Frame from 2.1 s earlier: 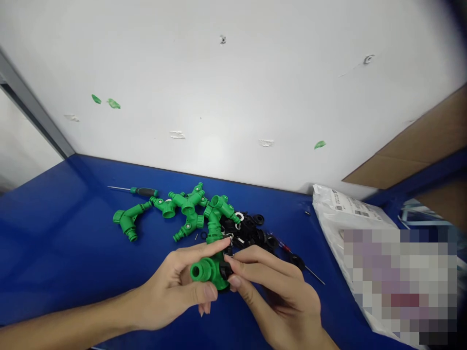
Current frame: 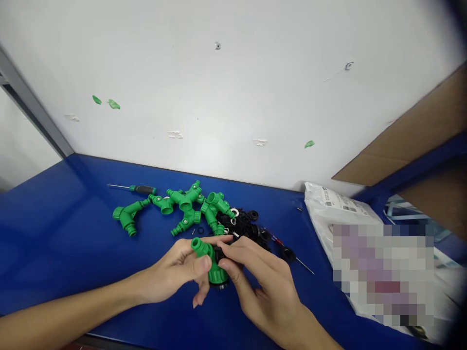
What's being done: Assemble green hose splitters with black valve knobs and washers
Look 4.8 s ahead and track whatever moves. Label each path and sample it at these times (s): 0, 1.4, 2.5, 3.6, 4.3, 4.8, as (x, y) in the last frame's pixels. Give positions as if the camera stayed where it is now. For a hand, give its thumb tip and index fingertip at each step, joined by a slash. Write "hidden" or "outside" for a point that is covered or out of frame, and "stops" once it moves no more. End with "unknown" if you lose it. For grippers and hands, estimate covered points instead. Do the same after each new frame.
green Y-shaped hose splitter: (212, 264) (211, 254) (208, 254) (205, 249) stops
black valve knob: (219, 255) (202, 249) (199, 245) (196, 238) (196, 235) hidden
left hand: (212, 258)/(232, 240) (200, 238)/(219, 239) (208, 240)/(211, 242) (202, 233)/(208, 232) (204, 230)/(209, 234) (203, 228)/(208, 233)
right hand: (226, 260)/(212, 259) (224, 259)/(227, 242) (241, 239)/(224, 221) (246, 248)/(241, 253) (253, 249)/(244, 254) (248, 250)/(242, 253)

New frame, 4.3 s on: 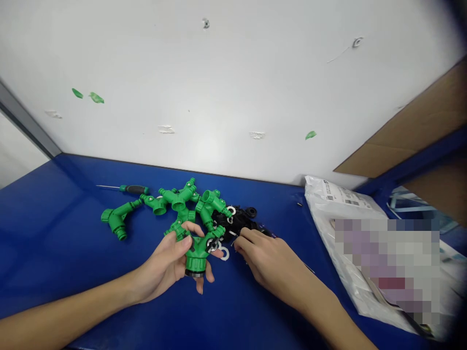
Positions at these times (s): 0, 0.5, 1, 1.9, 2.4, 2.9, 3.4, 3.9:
green Y-shaped hose splitter: (198, 253) (197, 251) (197, 251) (196, 253) (193, 252) (193, 253) (198, 263) (188, 260)
black valve knob: (187, 239) hidden hidden hidden (191, 241) (192, 242) (199, 255) (195, 255)
green and black screwdriver: (131, 189) (131, 189) (131, 189) (131, 189) (131, 189) (131, 189) (131, 189) (126, 174)
small silver screw: hidden hidden (236, 242) (191, 237) (194, 239) (196, 240) (202, 256) (201, 257)
left hand: (194, 234)/(201, 236) (194, 231)/(200, 236) (193, 231)/(200, 236) (192, 230)/(209, 242) (192, 227)/(202, 240) (193, 230)/(202, 242) (198, 242)/(209, 253) (192, 241)/(202, 253)
right hand: (251, 248)/(241, 254) (245, 250)/(239, 253) (242, 244)/(238, 251) (189, 238)/(194, 254) (200, 239)/(199, 254) (199, 239)/(201, 252) (173, 191)/(175, 201) (129, 172)/(135, 169)

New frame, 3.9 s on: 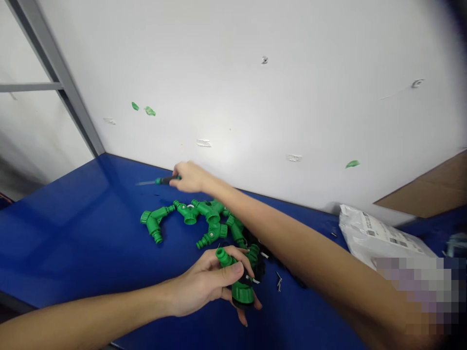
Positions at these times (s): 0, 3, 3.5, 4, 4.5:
green and black screwdriver: (166, 181) hidden hidden (351, 290) (352, 294)

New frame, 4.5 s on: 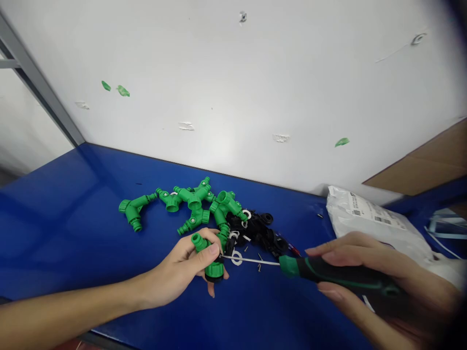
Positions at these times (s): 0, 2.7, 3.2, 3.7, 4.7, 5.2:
green Y-shaped hose splitter: (212, 262) (209, 262) (210, 261) (214, 266) (215, 269) (215, 273)
black valve knob: (219, 255) (217, 254) (217, 253) (215, 262) (204, 268) (205, 271)
green and black screwdriver: (318, 270) (318, 279) (322, 283) (361, 247) (294, 231) (294, 231)
left hand: (222, 242)/(216, 258) (219, 241)/(215, 256) (216, 239)/(214, 254) (217, 247)/(223, 247) (212, 249)/(232, 229) (214, 251)/(234, 231)
right hand: (318, 277)/(318, 263) (317, 294)/(314, 264) (321, 293)/(313, 266) (369, 226)/(362, 218) (251, 252)/(246, 260) (252, 258)/(242, 266)

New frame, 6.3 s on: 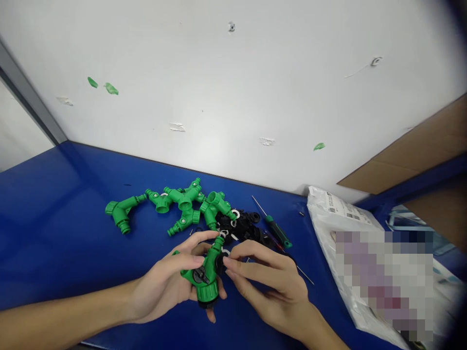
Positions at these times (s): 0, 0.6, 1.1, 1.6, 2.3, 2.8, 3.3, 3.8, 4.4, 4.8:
green Y-shaped hose splitter: (207, 275) (207, 277) (207, 281) (202, 266) (203, 263) (203, 261) (204, 262) stops
black valve knob: (199, 275) (200, 278) (199, 282) (193, 264) (194, 262) (194, 259) (196, 261) stops
red-handled screwdriver: (277, 244) (277, 244) (277, 244) (277, 244) (311, 220) (308, 250) (304, 252) (307, 250) (306, 254) (305, 254)
small silver screw: (223, 262) (222, 262) (225, 264) (218, 251) (220, 249) (218, 244) (220, 248) (222, 245) (224, 250) (223, 250)
left hand: (207, 256)/(225, 237) (209, 260)/(225, 236) (208, 265)/(227, 248) (201, 247)/(218, 244) (199, 246)/(219, 241) (199, 243)/(217, 238) (200, 245)/(218, 240) stops
right hand: (233, 268)/(218, 267) (233, 270)/(217, 266) (225, 264)/(218, 256) (282, 242)/(289, 256) (289, 220)/(288, 216) (298, 249)/(300, 246) (297, 253)/(297, 250) (301, 251)/(298, 250) (301, 255)/(298, 255) (303, 255)/(298, 256)

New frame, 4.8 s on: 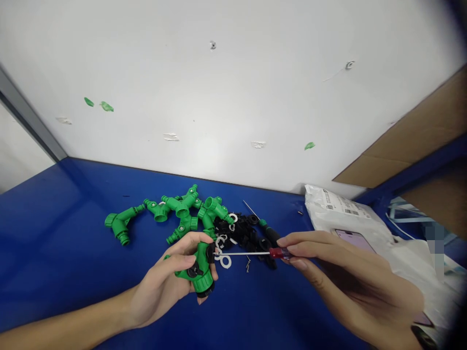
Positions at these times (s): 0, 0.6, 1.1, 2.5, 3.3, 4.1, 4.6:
black valve knob: (193, 269) (196, 274) (197, 275) (194, 273) (195, 270) (196, 275) (196, 281)
red-handled screwdriver: (278, 253) (275, 255) (275, 262) (268, 256) (266, 256) (267, 259) (267, 266)
left hand: (198, 252)/(214, 244) (204, 257)/(214, 246) (205, 260)/(214, 248) (201, 257)/(211, 245) (201, 255)/(210, 245) (204, 259)/(213, 250) (206, 263)/(215, 253)
right hand: (292, 255)/(285, 256) (289, 259)/(280, 256) (276, 271)/(271, 260) (269, 254)/(267, 249) (266, 257)/(265, 252) (262, 259)/(265, 265) (266, 260)/(266, 269)

